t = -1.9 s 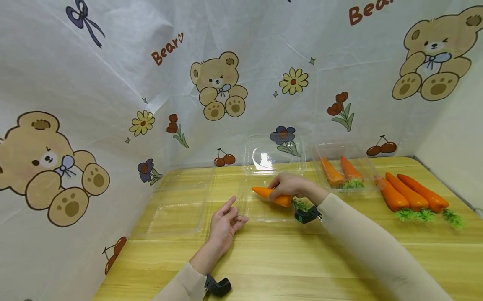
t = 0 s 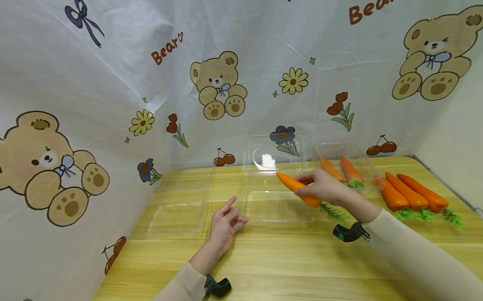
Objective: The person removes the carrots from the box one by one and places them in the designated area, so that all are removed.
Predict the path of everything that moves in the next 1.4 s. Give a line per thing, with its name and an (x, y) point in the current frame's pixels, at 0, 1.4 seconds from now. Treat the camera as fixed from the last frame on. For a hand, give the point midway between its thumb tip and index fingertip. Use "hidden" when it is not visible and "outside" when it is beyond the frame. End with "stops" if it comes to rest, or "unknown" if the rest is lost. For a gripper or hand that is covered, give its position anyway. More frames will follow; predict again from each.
orange toy carrot: (300, 190) (346, 181)
right hand: (296, 189) (344, 177)

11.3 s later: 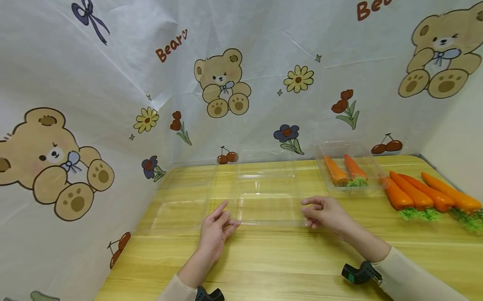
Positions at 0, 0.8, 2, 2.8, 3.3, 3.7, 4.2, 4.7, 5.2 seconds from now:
empty clear plastic clamshell box: (268, 189) (261, 190) (243, 194) stops
left hand: (230, 208) (222, 214) (204, 218) (202, 218) (212, 213) (227, 209) (244, 203) (265, 198) (285, 194)
right hand: (305, 207) (299, 206) (280, 208) (280, 208) (291, 206) (302, 204) (315, 202) (327, 198) (340, 192)

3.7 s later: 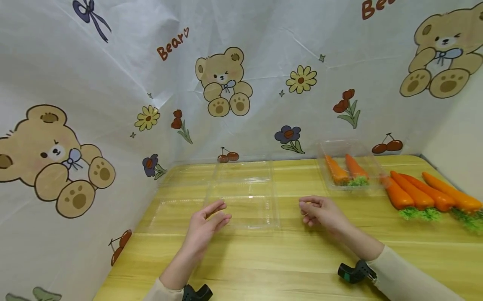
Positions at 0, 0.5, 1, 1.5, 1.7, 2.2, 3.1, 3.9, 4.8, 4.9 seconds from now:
clear clamshell box with two carrots: (348, 167) (348, 167) (348, 167) (348, 167) (348, 167) (349, 168) (348, 170) (346, 174) (337, 179) (336, 180)
left hand: (228, 207) (244, 201) (266, 196) (286, 192) (291, 190) (298, 189) (314, 192) (322, 193) (315, 187) (315, 187)
right hand: (303, 203) (315, 201) (327, 197) (341, 191) (344, 190) (349, 188) (350, 191) (353, 199) (350, 206) (350, 207)

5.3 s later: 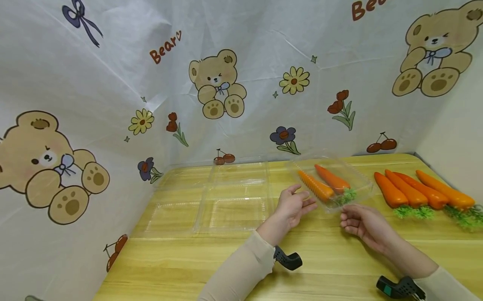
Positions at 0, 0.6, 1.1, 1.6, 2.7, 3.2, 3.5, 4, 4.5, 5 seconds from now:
left hand: (309, 189) (312, 194) (315, 198) (313, 198) (304, 199) (295, 194) (296, 194) (297, 199) stops
right hand: (347, 208) (352, 207) (353, 208) (356, 207) (380, 204) (384, 207) (385, 208) (385, 210) stops

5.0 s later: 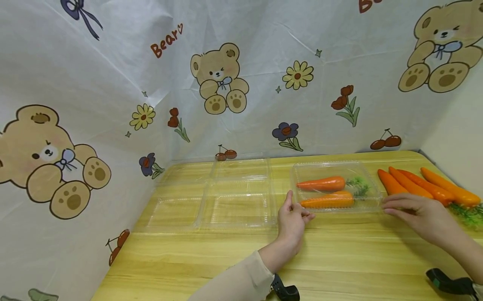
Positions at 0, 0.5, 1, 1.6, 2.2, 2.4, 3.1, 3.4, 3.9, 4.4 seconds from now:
right hand: (389, 211) (384, 209) (386, 210) (387, 210) (389, 211) (390, 206) (395, 193) (397, 180) (393, 161) (387, 144)

